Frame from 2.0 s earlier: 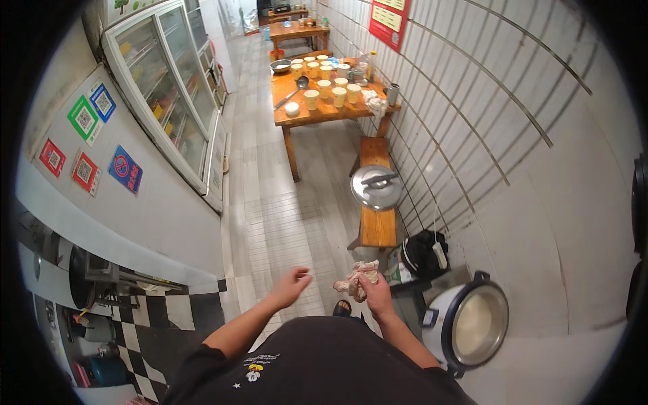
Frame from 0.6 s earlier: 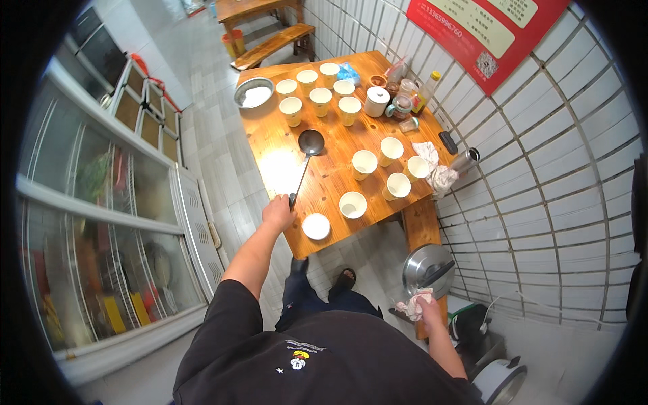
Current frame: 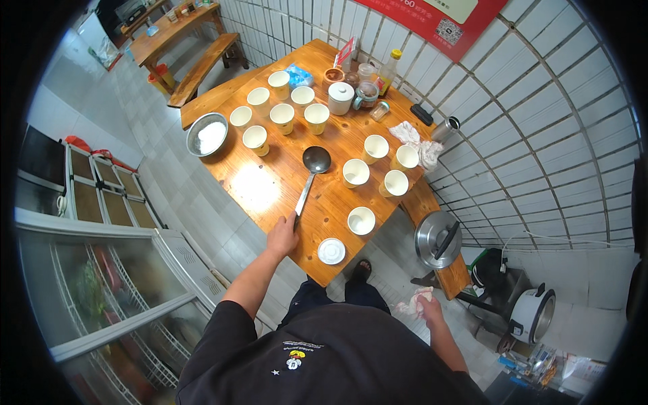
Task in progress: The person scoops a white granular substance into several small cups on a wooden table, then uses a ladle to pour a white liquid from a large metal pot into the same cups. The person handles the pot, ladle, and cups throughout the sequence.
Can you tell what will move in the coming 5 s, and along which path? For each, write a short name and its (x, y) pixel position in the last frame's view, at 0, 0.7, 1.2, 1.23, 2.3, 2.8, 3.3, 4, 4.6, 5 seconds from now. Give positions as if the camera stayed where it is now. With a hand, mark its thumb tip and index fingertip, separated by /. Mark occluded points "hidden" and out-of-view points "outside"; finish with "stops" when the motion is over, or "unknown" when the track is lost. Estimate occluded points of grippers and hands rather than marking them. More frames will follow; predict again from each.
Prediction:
metal ladle with black handle: (309, 182) (332, 147) (324, 159) stops
pinkish white cloth: (415, 303) (421, 299) (421, 177) (422, 175) (487, 340) (519, 367) (539, 335) (534, 332) (550, 335) (573, 335)
beige white cloth: (429, 155) (429, 155) (428, 153) (430, 152) (488, 311) (528, 289) (544, 287) (537, 287) (555, 299) (575, 297)
large metal inner pot: (544, 315) (544, 315) (544, 315) (544, 315) (544, 315) (544, 315) (544, 315) (537, 316) (555, 322) (574, 325)
left hand: (295, 233)/(294, 214) (315, 190)/(313, 173) (307, 234)/(297, 219) (313, 237)/(304, 222) (486, 295)/(486, 292) (533, 280)/(527, 276) (542, 288)/(536, 282) (538, 284)/(529, 282) (559, 293)/(553, 290) (582, 293)/(578, 287)
right hand: (419, 296)/(418, 295) (425, 291)/(428, 288) (419, 165)/(423, 159) (423, 163)/(426, 158) (495, 335)/(492, 332) (525, 368)/(524, 366) (539, 335)/(539, 336) (536, 329)/(532, 328) (553, 332)/(552, 328) (576, 334)/(576, 329)

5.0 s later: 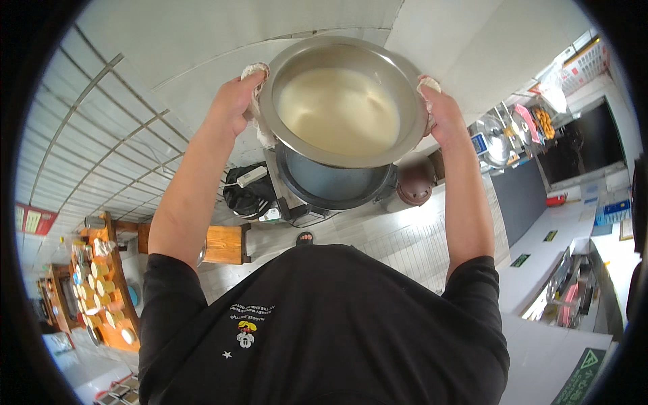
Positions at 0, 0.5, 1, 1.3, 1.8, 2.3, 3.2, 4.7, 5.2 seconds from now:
pinkish white cloth: (428, 91) (389, 81) (243, 190) (171, 277) (136, 335) (127, 319) (125, 300) (204, 362) (147, 283)
beige white cloth: (257, 96) (198, 158) (161, 319) (156, 382) outside (125, 376) (112, 342) (195, 374) (143, 306)
large metal inner pot: (342, 103) (300, 154) (194, 316) (163, 368) (143, 387) (121, 364) (108, 337) (103, 337) (103, 337)
left hand: (262, 70)/(263, 75) (202, 146)/(213, 149) (157, 325)/(162, 318) (152, 384)/(154, 379) outside/(148, 404) (119, 375)/(121, 373) (106, 341)/(108, 339) (157, 376)/(165, 370) (134, 353)/(145, 348)
right hand: (423, 84)/(418, 78) (388, 87)/(379, 85) (220, 235)/(213, 227) (156, 314)/(156, 310) (126, 354)/(126, 353) (114, 336)/(115, 334) (110, 315)/(111, 310) (183, 370)/(188, 362) (126, 306)/(128, 291)

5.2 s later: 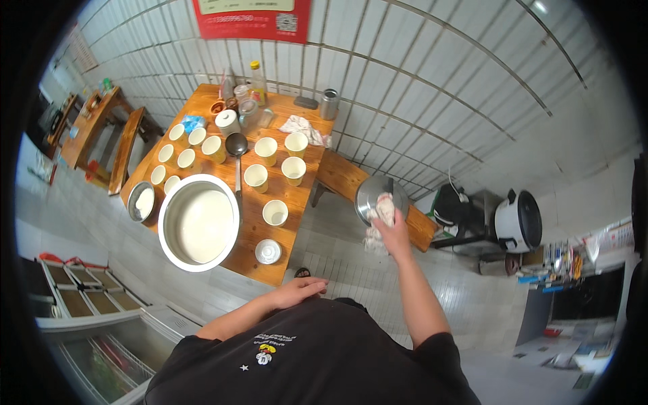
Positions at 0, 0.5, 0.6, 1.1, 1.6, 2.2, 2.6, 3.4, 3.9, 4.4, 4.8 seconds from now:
pinkish white cloth: (382, 215) (309, 118) (298, 113) (302, 120) stops
beige white cloth: (375, 234) (317, 136) (301, 117) (309, 135) (309, 135) hidden hidden hidden hidden hidden hidden
metal bowl of white granules: (142, 201) (142, 201) (142, 201) (142, 201) (142, 201) (142, 201) (140, 207) (115, 194) (115, 168) (122, 161) (127, 157)
white plastic spoon: hidden hidden hidden hidden hidden (159, 208) (158, 214) (118, 197) (133, 166) (142, 175) (158, 178)
left hand: (323, 284)/(327, 284) (291, 308)/(295, 309) (294, 314)/(299, 316) (253, 333)/(256, 330) (148, 287)/(155, 286) (137, 229)/(138, 229) (143, 221)/(147, 218) (118, 208)/(124, 202) (116, 178)/(125, 168) (123, 169)/(133, 162) (125, 165)/(134, 161)
right hand: (375, 221)/(382, 207) (301, 113)/(309, 99) (299, 121)/(301, 114) (273, 255)/(272, 259) (203, 254)/(206, 252) (177, 195)/(180, 202) (148, 218)/(151, 218) (118, 205)/(119, 203) (126, 179)/(129, 177) (139, 183)/(141, 186) (152, 191)/(154, 192)

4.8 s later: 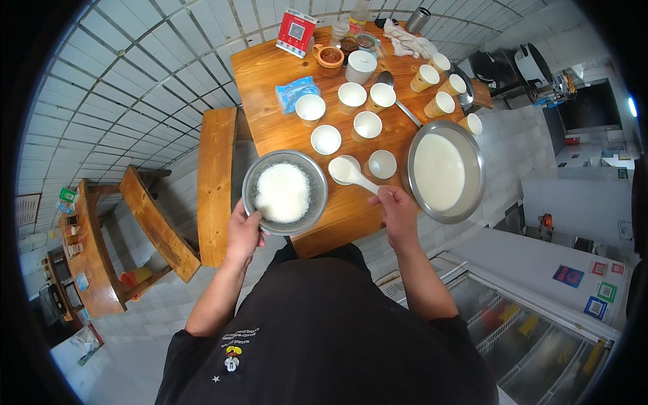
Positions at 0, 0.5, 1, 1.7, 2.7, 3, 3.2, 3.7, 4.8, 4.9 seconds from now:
metal bowl of white granules: (285, 192) (286, 189) (287, 185) (279, 177) (280, 164) (274, 166) (269, 165) (281, 160) stops
white plastic spoon: (352, 174) (333, 173) (314, 182) (335, 141) (321, 138) (321, 106) (314, 102) (299, 160) (331, 106) (313, 132)
left hand: (258, 214)/(261, 197) (258, 211)/(260, 193) (265, 207)/(267, 191) (256, 204)/(258, 190) (262, 194)/(261, 178) (256, 198)/(255, 181) (254, 196)/(251, 178) (263, 189)/(260, 169) stops
right hand: (381, 190)/(374, 191) (356, 201)/(357, 194) (344, 187)/(338, 189) (349, 160)/(351, 152) (355, 140)/(348, 145) (338, 116)/(335, 111) (331, 127)/(328, 121) (326, 158)/(320, 161) (357, 131)/(355, 122) (343, 148)/(341, 141)

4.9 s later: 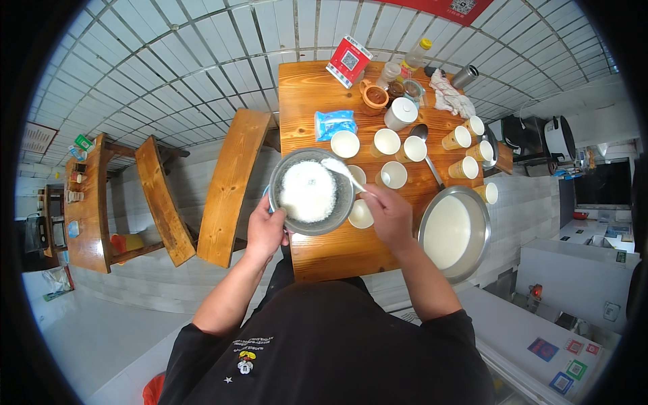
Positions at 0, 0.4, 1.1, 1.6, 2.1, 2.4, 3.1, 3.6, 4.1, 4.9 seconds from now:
metal bowl of white granules: (311, 191) (315, 196) (323, 194) (328, 197) (336, 201) (338, 200) (345, 205) (353, 205) (359, 190) (304, 187)
white plastic spoon: (343, 171) (330, 199) (409, 177) (361, 198) (351, 213) (399, 211) (382, 207) (355, 215) (427, 170) (322, 194)
left hand: (283, 210)/(286, 191) (286, 211)/(289, 190) (286, 207)/(291, 195) (296, 211)/(297, 188) (300, 211)/(304, 191) (299, 209)/(306, 194) (304, 212)/(309, 192) (313, 212)/(319, 192) (314, 201)/(319, 187) (272, 204)/(277, 194)
right hand: (367, 195)/(367, 187) (358, 209)/(350, 209) (419, 196)/(416, 193) (380, 221)/(380, 213) (383, 225)/(373, 225) (423, 234)/(415, 230) (394, 238)/(398, 229) (383, 226)/(373, 225) (452, 192)/(442, 189) (348, 206)/(343, 197)

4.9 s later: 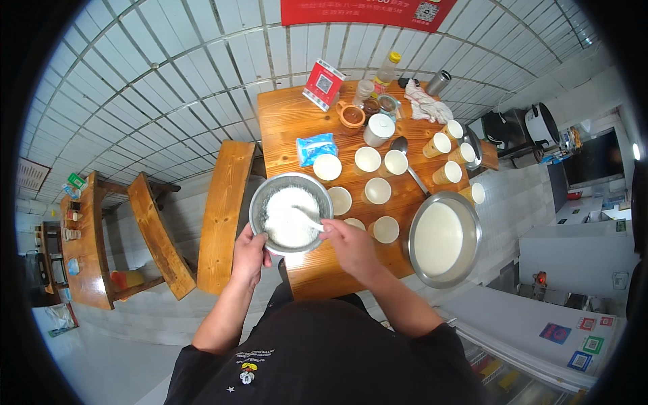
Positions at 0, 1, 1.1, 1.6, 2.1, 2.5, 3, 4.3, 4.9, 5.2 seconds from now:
metal ladle with black handle: (414, 175) (414, 175) (414, 175) (414, 175) (406, 168) (409, 164) (415, 154) (414, 287) (470, 271) (453, 264)
metal bowl of white granules: (291, 214) (275, 126) stops
white plastic spoon: (308, 219) (280, 137) stops
left hand: (264, 232)/(267, 223) (258, 137)/(261, 141) (258, 136)/(260, 142) (258, 284)/(259, 286) (325, 347)/(318, 349) (328, 344)/(322, 347) (325, 340)/(319, 341) (418, 273)/(426, 283) (363, 311)/(355, 304) (296, 336)/(293, 329)
right hand: (335, 227)/(330, 218) (352, 324)/(342, 330) (370, 323)/(364, 335) (429, 178)/(427, 178) (413, 182)/(415, 182) (415, 177)/(420, 179) (425, 165)/(426, 164) (429, 326)/(440, 298) (472, 286)/(474, 277) (456, 275)/(458, 268)

